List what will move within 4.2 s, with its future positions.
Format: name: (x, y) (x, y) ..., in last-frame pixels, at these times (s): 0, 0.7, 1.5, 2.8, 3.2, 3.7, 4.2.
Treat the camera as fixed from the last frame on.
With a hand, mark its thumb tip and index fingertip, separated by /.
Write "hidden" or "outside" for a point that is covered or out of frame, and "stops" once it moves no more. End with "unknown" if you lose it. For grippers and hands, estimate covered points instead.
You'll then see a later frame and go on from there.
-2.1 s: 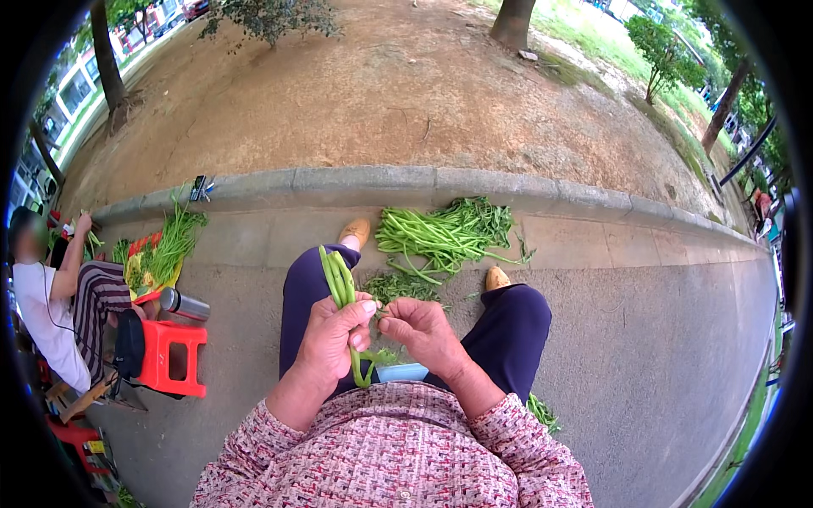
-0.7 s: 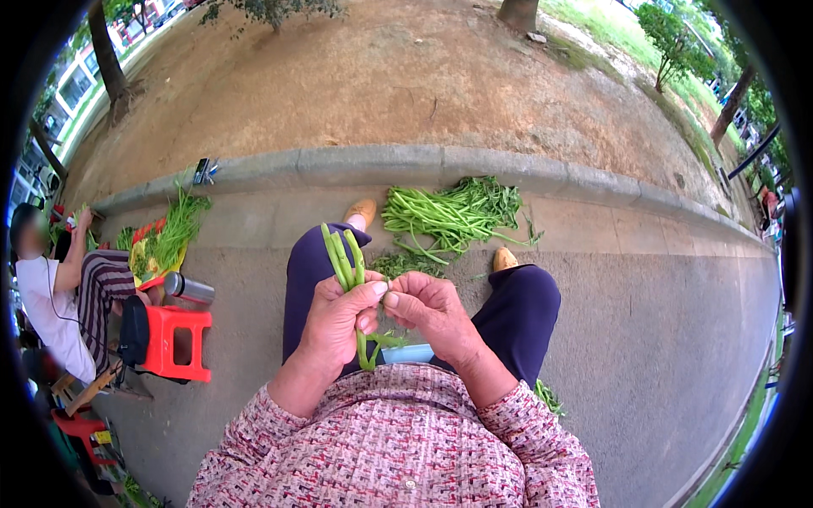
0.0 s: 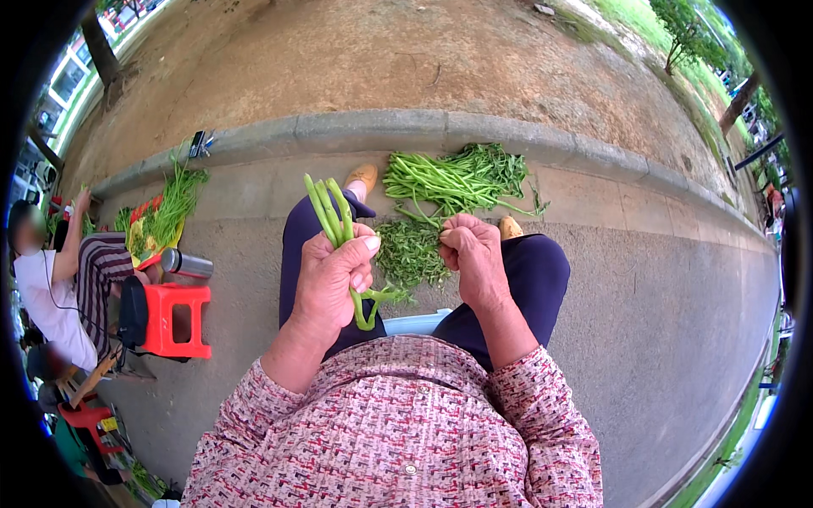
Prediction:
bunch of water spinach stalks: (352, 282) (365, 278) (318, 273) (254, 271) (246, 282) stops
left hand: (372, 242)/(368, 238) (397, 265)/(392, 263) (316, 223)/(324, 200) (131, 262)/(140, 252) (132, 293)/(139, 287) (132, 302)/(140, 297) (132, 303)/(140, 296)
right hand: (443, 234)/(440, 238) (403, 270)/(406, 275) (414, 250)/(421, 227) (443, 270)/(442, 272) (435, 280)/(436, 282) (386, 277)/(384, 267) (368, 275)/(368, 269)

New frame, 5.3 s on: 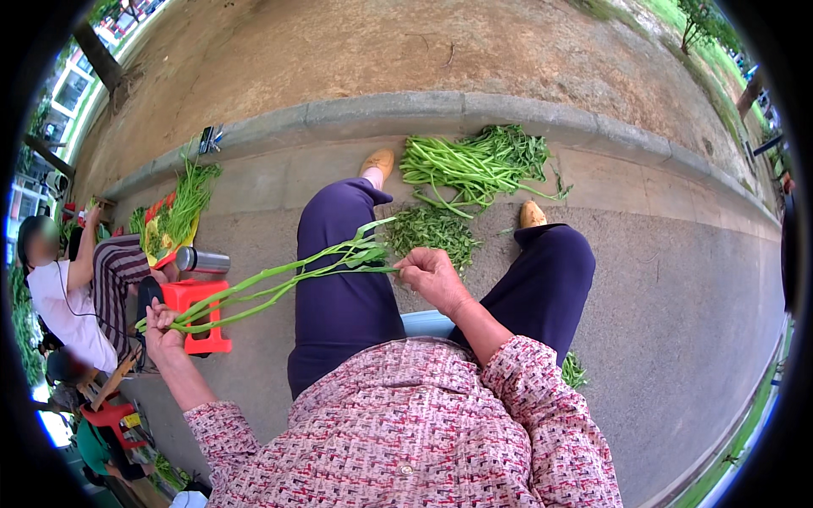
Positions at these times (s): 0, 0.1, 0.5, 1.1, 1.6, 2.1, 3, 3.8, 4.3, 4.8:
bunch of water spinach stalks: (260, 287) (261, 288) (264, 287) (263, 280) (265, 283) (264, 286) (263, 287) (246, 286) (244, 269) (306, 261)
left hand: (145, 304)/(153, 297) (145, 305)/(153, 297) (142, 304)/(150, 296) (144, 299)/(150, 292) (144, 302)/(152, 294) (145, 302)/(152, 294) (143, 300)/(151, 291) (128, 287)/(135, 273) (199, 227)/(215, 211) (278, 222)/(291, 196)
right hand: (402, 275)/(402, 276) (402, 276)/(403, 279) (410, 270)/(409, 268) (437, 258)/(433, 257) (389, 268)/(387, 257) (384, 267)/(383, 260) (396, 264)/(396, 261) (443, 231)/(445, 225) (280, 339)/(278, 246) (341, 289)/(335, 286)

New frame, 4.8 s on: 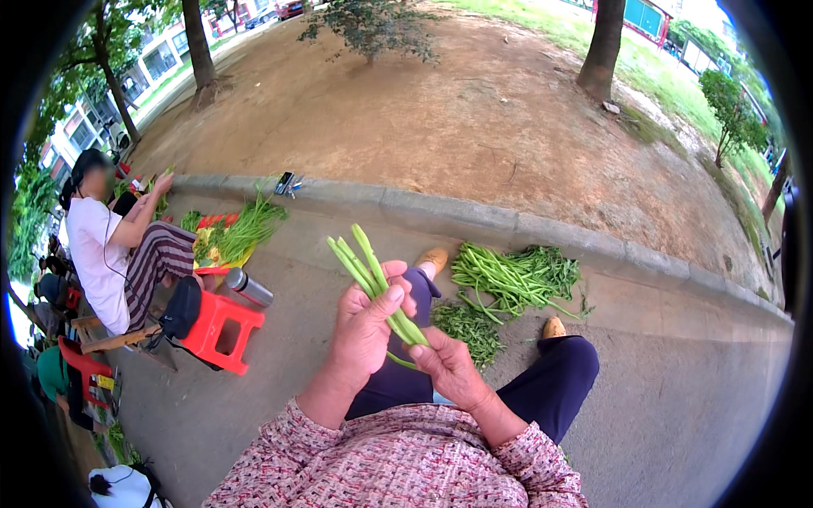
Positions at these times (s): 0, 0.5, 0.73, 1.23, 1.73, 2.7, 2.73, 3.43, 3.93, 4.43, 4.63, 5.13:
bunch of water spinach stalks: (396, 320) (706, 387) (680, 436) (565, 477) (603, 471) (549, 415) (548, 415) (546, 417) (540, 420) hidden hidden hidden
left hand: (393, 287)/(402, 272) (366, 314)/(360, 291) (374, 302)/(369, 279) (374, 306)/(377, 278) (381, 304)/(383, 276) (383, 300)/(384, 271) stops
right hand: (413, 347)/(406, 345) (740, 355)/(730, 346) (688, 418)/(680, 421) (567, 466)/(566, 471) (604, 457)/(604, 461) (543, 407)/(545, 411) (542, 407)/(545, 412) (540, 410)/(541, 416) (536, 414)/(534, 420) (531, 411)/(532, 416) (533, 412)/(536, 416) (530, 407)/(565, 407)

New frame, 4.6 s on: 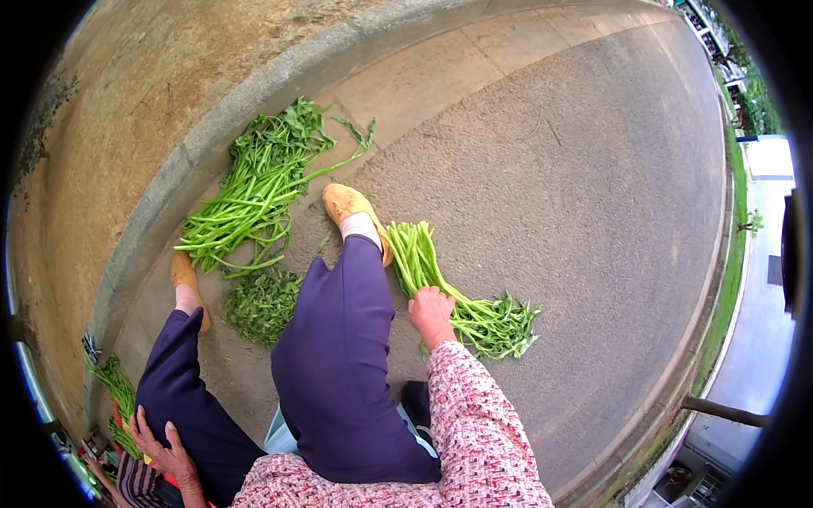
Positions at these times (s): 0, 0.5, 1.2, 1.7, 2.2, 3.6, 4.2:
right hand: (416, 299)/(424, 296) (405, 301)/(446, 265) (413, 293)/(442, 257) (379, 259)/(385, 267) (381, 261)/(382, 266) (372, 266)/(370, 263) (372, 277)/(370, 277)

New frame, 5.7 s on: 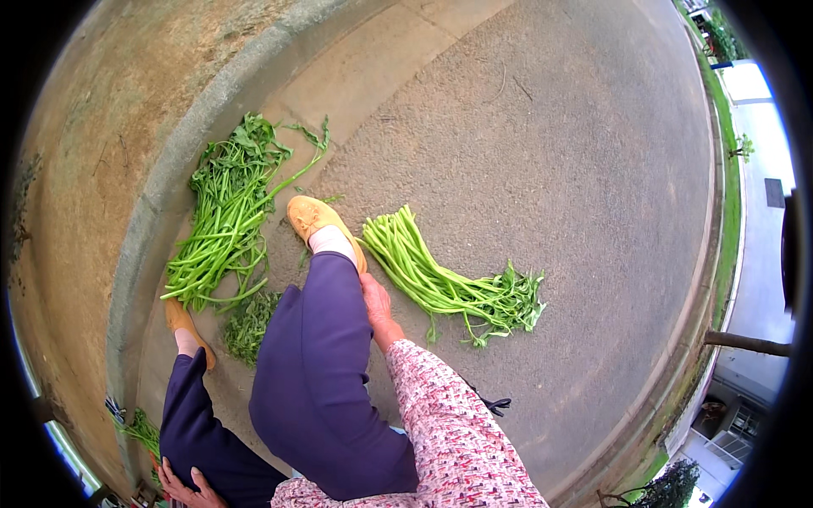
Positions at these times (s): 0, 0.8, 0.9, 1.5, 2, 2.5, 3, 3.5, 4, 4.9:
long thick water spinach stalk: hidden hidden hidden hidden hidden hidden (234, 245) (213, 370) (185, 391) (178, 395)
forked water spinach stalk: hidden hidden hidden hidden hidden hidden hidden hidden (231, 226) (196, 277)
right hand: (357, 282)/(359, 282) (351, 281)/(350, 271) (356, 289)/(360, 272) (398, 285)/(430, 245) (366, 251)/(392, 212) (247, 279)/(237, 259) (251, 265)/(239, 262) (234, 365)/(231, 364) (237, 238)/(230, 228) (196, 284)/(197, 285)

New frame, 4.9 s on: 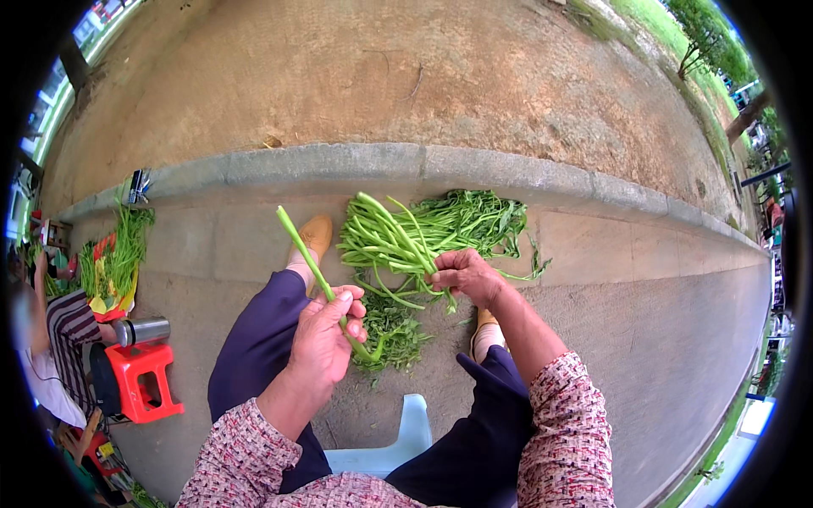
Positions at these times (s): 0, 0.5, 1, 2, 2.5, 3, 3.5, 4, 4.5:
long thick water spinach stalk: (356, 345) (313, 444) (294, 474) (283, 471) (283, 440) (310, 456) (349, 463) (361, 438) (356, 428)
forked water spinach stalk: (440, 277) (362, 430) (325, 464) (373, 467) (374, 443) (415, 426) (406, 434) (402, 439) (386, 432)
left hand: (347, 295)/(356, 294) (293, 402)/(312, 361) (298, 450)/(309, 427) (307, 454)/(314, 441) (307, 428)/(307, 429) (291, 406)/(312, 407) (348, 421)/(365, 415) (371, 429)/(373, 402) (371, 417)/(368, 390)
right hand: (434, 280)/(430, 279) (364, 442)/(352, 430) (339, 465)/(332, 450) (356, 463)/(346, 455) (360, 448)/(348, 439) (408, 374)/(396, 376) (391, 399)/(375, 376) (378, 410)/(366, 401) (367, 405)/(346, 388)

